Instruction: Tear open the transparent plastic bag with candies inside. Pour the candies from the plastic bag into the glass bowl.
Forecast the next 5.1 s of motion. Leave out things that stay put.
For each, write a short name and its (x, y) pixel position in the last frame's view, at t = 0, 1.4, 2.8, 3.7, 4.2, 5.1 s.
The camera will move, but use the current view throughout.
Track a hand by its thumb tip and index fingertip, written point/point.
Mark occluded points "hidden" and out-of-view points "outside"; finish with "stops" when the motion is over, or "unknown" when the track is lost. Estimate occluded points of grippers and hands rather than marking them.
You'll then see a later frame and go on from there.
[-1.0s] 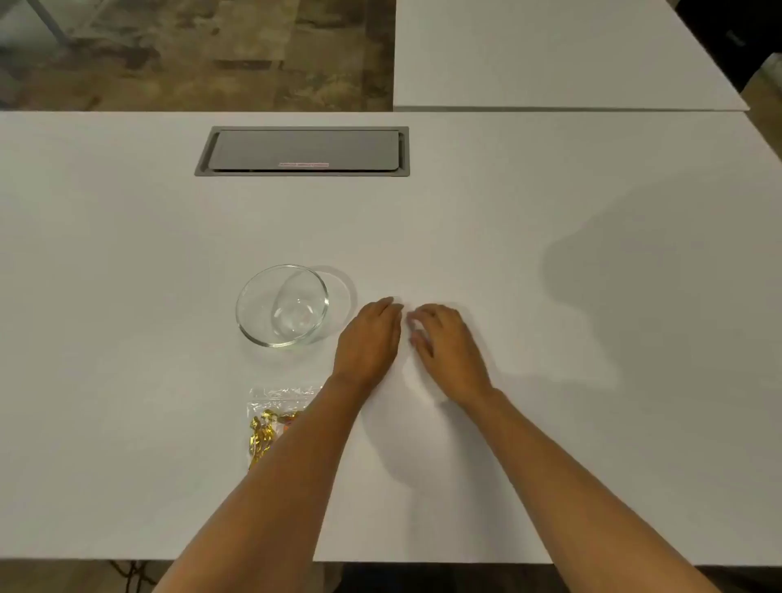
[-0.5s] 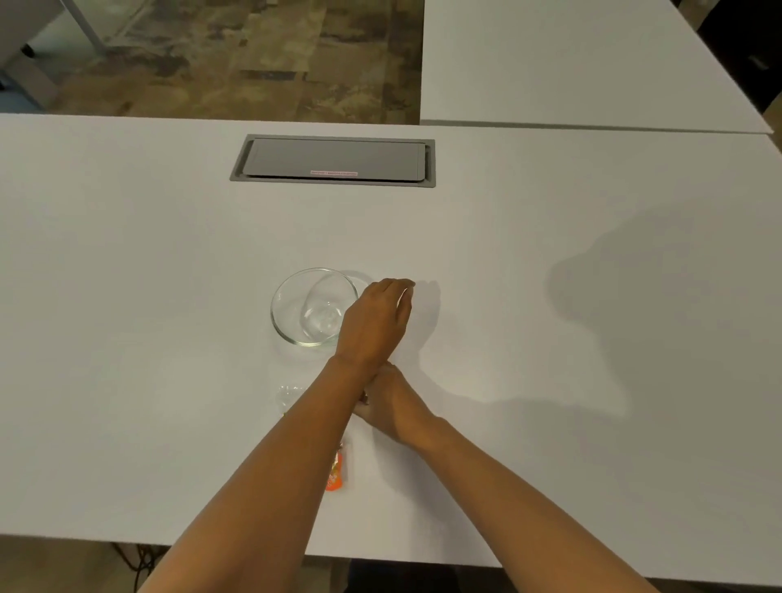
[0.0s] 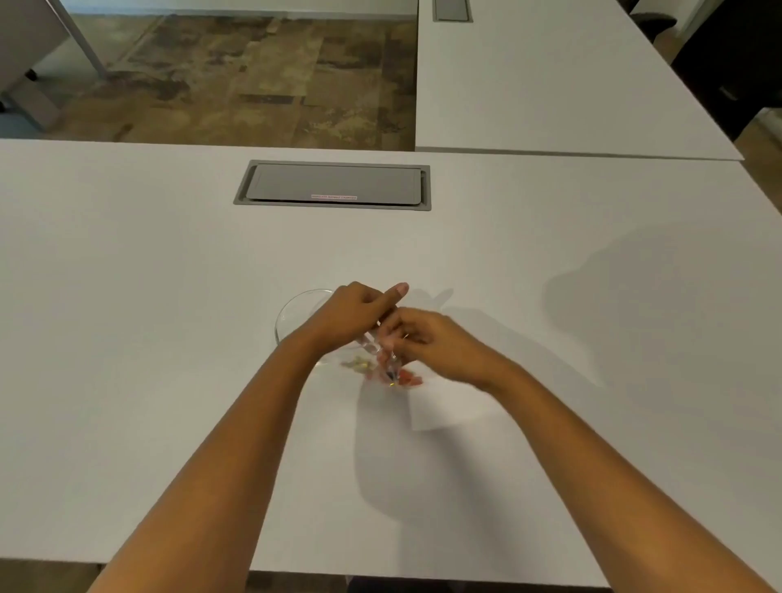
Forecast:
transparent plastic zip bag: (382, 359) (382, 272) (400, 266) (388, 261) (380, 262) (324, 296)
gold and orange wrapped candies: (386, 372) (388, 292) (399, 278) (383, 279) (398, 290) (324, 336)
left hand: (405, 284)/(391, 326) (368, 230)/(380, 244) (373, 253)/(373, 251) (359, 235)/(372, 226) (347, 227)/(350, 218) (267, 317)/(273, 305)
right hand: (385, 342)/(376, 338) (390, 248)/(389, 247) (427, 246)/(431, 237) (435, 243)/(429, 238) (415, 260)/(396, 265) (334, 272)/(336, 266)

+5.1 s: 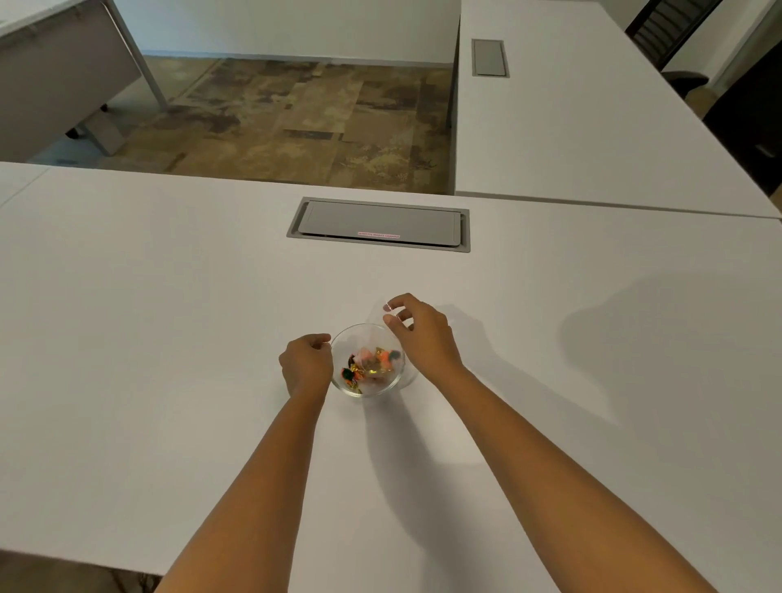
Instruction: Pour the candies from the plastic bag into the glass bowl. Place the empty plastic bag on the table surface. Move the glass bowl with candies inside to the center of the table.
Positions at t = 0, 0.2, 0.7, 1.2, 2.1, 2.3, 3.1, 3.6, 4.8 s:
transparent plastic zip bag: (381, 335) (373, 333) (391, 313) (407, 376) (368, 464) (367, 473) (360, 456) stops
clear glass bowl: (367, 359) (367, 359) (367, 359) (367, 359) (367, 359) (367, 359) (368, 359) (398, 340) (592, 302)
gold and orange wrapped candies: (369, 367) (369, 367) (369, 367) (369, 367) (369, 367) (369, 367) (368, 369) (395, 349) (590, 309)
left hand: (320, 348)/(324, 336) (322, 350)/(325, 338) (336, 291)/(361, 308) (378, 350)/(378, 357) (313, 438)/(329, 427) (312, 450)/(322, 431) (323, 341)/(335, 346) (354, 321)/(365, 323) (558, 295)/(561, 287)
right hand: (388, 312)/(389, 305) (379, 308)/(375, 302) (432, 299)/(428, 297) (448, 357)/(443, 350) (420, 457)/(402, 450) (413, 463)/(412, 448) (360, 411)/(385, 345) (393, 381)/(422, 326) (601, 335)/(611, 292)

